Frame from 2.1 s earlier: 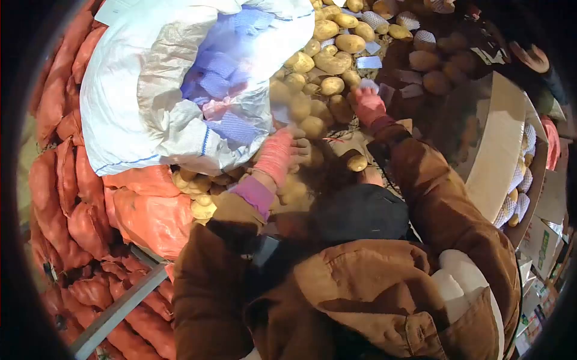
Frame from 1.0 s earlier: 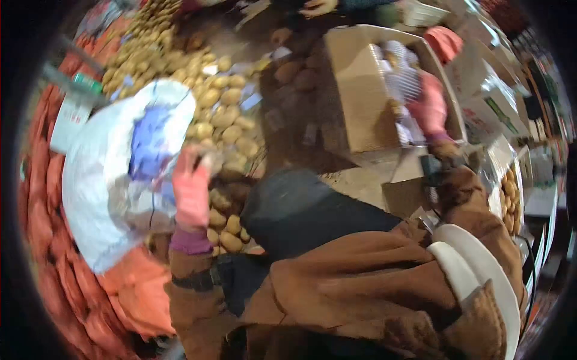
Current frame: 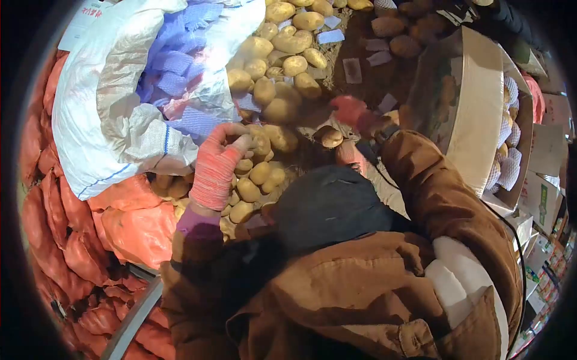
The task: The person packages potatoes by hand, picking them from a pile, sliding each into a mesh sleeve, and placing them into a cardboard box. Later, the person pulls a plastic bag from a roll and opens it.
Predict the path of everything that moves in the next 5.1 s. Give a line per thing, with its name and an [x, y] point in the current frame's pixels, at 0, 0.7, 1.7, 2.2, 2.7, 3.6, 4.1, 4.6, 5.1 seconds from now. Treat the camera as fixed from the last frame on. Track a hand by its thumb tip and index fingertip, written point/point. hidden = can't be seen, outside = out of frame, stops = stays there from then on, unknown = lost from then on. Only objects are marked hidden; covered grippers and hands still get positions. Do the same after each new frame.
small yellow potato: [332, 139] [332, 139] [419, 124] [466, 119] [459, 218] stops
lavender foam mesh sleeve: hidden [309, 146] [330, 127] [512, 164] [524, 230] [469, 189] [291, 112] [521, 163] hidden
large yellow potato: hidden hidden hidden hidden hidden [259, 89] [319, 95] [521, 162] hidden
left hand: [247, 138]/[247, 132] [286, 128]/[281, 122] [255, 122]/[259, 122] [246, 119]/[249, 114] [253, 142]/[254, 124] [213, 127]/[220, 120] [276, 106]/[287, 84] [292, 162]/[304, 140] [228, 125]/[228, 114]
right hand: [335, 116]/[332, 109] [306, 122]/[301, 115] [332, 145]/[326, 139] [520, 188]/[515, 166] [519, 228]/[524, 231] [255, 100]/[256, 92] [343, 103]/[315, 68] [513, 178]/[530, 165] [374, 102]/[373, 99]

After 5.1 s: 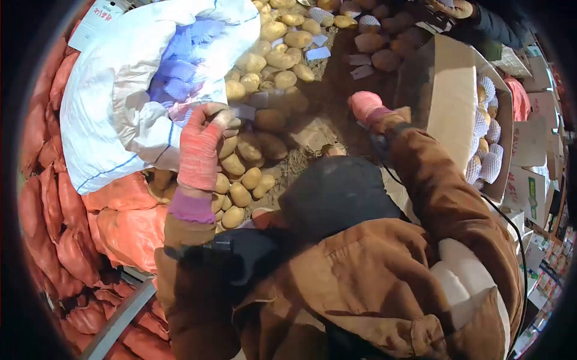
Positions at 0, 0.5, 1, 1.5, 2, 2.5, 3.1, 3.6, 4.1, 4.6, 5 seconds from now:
lavender foam mesh sleeve: [358, 111] [347, 106] [272, 132] [256, 105] [255, 112] [385, 126] [495, 177] hidden hidden hidden hidden
large yellow potato: hidden hidden hidden [258, 124] [283, 94] [390, 120] [496, 178] hidden hidden hidden hidden
lavender foam mesh sleeve: hidden hidden hidden hidden hidden hidden [264, 148] [227, 120] [236, 121] [230, 107] [243, 103]
left hand: [226, 115]/[227, 108] [240, 117]/[240, 113] [267, 128]/[271, 127] [202, 117]/[210, 119] [244, 121]/[253, 123] [372, 158]/[374, 153] [240, 133]/[242, 125] [175, 120]/[177, 115] [253, 117]/[252, 114] [245, 119]/[254, 123] [229, 116]/[236, 121]
right hand: [356, 110]/[354, 108] [348, 104]/[350, 98] [281, 128]/[275, 116] [270, 123]/[255, 115] [312, 77]/[276, 84] [382, 140]/[396, 81] [504, 185]/[509, 171] [254, 121]/[246, 119] [270, 111]/[261, 99] [261, 92]/[256, 85] [228, 93]/[234, 80]

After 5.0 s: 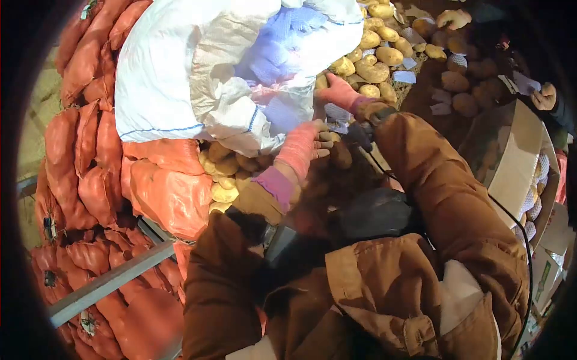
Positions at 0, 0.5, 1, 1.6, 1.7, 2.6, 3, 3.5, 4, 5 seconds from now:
lavender foam mesh sleeve: [337, 112] [419, 206] [529, 308] hidden hidden hidden hidden hidden hidden hidden
large yellow potato: [321, 85] [406, 131] [526, 244] hidden hidden hidden hidden hidden hidden hidden
lavender foam mesh sleeve: hidden hidden hidden hidden hidden [340, 125] [343, 150] [379, 58] [368, 97] [527, 242]
large yellow potato: hidden hidden hidden hidden hidden hidden hidden [366, 68] [382, 87] [526, 243]
left hand: [320, 122]/[323, 127] [357, 119]/[368, 101] [382, 159]/[385, 148] [268, 114]/[268, 108] [262, 111]/[263, 106] [337, 133]/[335, 127] [338, 135]/[342, 136] [319, 112]/[322, 116] [345, 110]/[353, 113] [392, 184]/[396, 163]
right hand: [316, 91]/[323, 79] [444, 143]/[410, 109] [523, 245]/[543, 241] [378, 142]/[374, 133] [362, 131]/[358, 124] [349, 136]/[347, 129] [364, 144]/[359, 134] [373, 72]/[374, 56] [410, 86]/[379, 81] [517, 252]/[525, 239]

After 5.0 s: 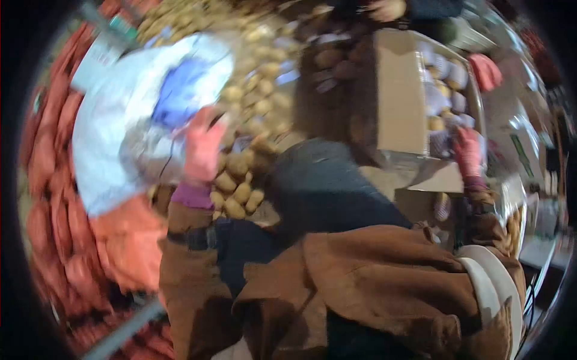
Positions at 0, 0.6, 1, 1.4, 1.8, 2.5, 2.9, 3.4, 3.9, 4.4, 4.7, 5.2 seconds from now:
lavender foam mesh sleeve: hidden hidden [190, 129] [215, 131] [240, 140] [232, 139] [254, 108] [264, 92] [470, 81] hidden hidden hidden
long yellow potato: hidden [235, 154] [235, 154] [240, 156] [245, 157] [251, 127] [269, 86] [297, 99] [480, 87] hidden hidden hidden
left hand: [225, 121]/[229, 112] [161, 141]/[158, 139] [176, 138]/[173, 136] [208, 125]/[214, 129] [193, 133]/[198, 134] [202, 133]/[205, 132] [239, 101]/[254, 87] [251, 91]/[245, 78] [231, 103]/[224, 92] [160, 135]/[162, 134] [152, 141]/[155, 141] [192, 124]/[185, 121]
right hand: [460, 142]/[458, 125] [197, 138]/[190, 132] [200, 133]/[193, 123] [216, 120]/[213, 113] [260, 149]/[246, 143] [270, 114]/[255, 118] [293, 72]/[267, 82] [298, 121]/[309, 78] [467, 92]/[476, 75] [335, 75]/[326, 66] [203, 119]/[203, 115] [201, 117]/[188, 107]

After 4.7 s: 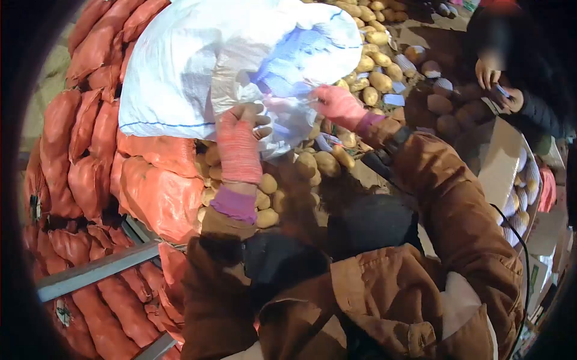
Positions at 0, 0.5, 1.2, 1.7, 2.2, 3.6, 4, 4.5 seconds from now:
lavender foam mesh sleeve: [302, 97] [315, 112] [333, 137] [332, 130] [329, 171] [534, 197] hidden hidden
large yellow potato: hidden hidden hidden hidden [329, 189] [534, 198] hidden hidden
left hand: [252, 106]/[253, 106] [316, 118]/[307, 108] [301, 120]/[302, 121] [292, 118]/[291, 119] [295, 133]/[295, 132] [425, 180]/[423, 173] [323, 142]/[322, 140] [306, 128]/[306, 128]
right hand: [315, 106]/[314, 101] [327, 114]/[316, 91] [337, 145]/[330, 130] [328, 163]/[324, 152] [338, 189]/[329, 178] [521, 211]/[537, 199] [451, 156]/[451, 140] [350, 126]/[349, 118]

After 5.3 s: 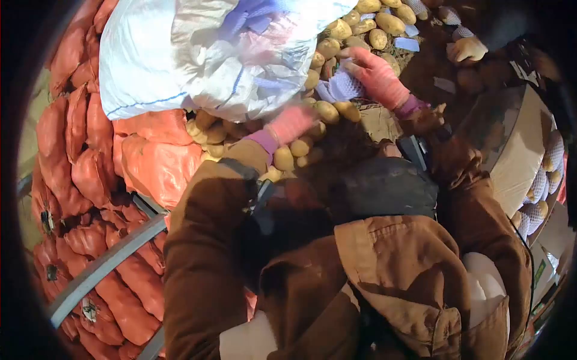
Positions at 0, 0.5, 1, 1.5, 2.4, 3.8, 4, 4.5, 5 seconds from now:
lavender foam mesh sleeve: [345, 85] [385, 67] [480, 136] [549, 182] hidden hidden hidden hidden hidden
large yellow potato: hidden [386, 88] [506, 154] [553, 180] hidden hidden hidden hidden hidden
lavender foam mesh sleeve: hidden hidden hidden hidden [389, 101] [394, 133] [423, 115] [502, 247] [549, 257]
large yellow potato: hidden hidden hidden hidden hidden hidden [347, 132] [523, 230] [548, 257]
left hand: [311, 128]/[314, 116] [353, 103]/[351, 87] [483, 175]/[489, 162] [316, 81]/[308, 75] [388, 108]/[388, 95] [289, 173]/[293, 152] [342, 140]/[339, 120] [516, 222]/[516, 184] [489, 272]/[499, 276]
right hand: [347, 69]/[340, 60] [407, 107]/[408, 80] [499, 161]/[522, 131] [552, 189]/[558, 176] [398, 98]/[397, 88] [413, 141]/[400, 117] [411, 160]/[416, 127] [535, 276]/[540, 209] [542, 258]/[556, 255]

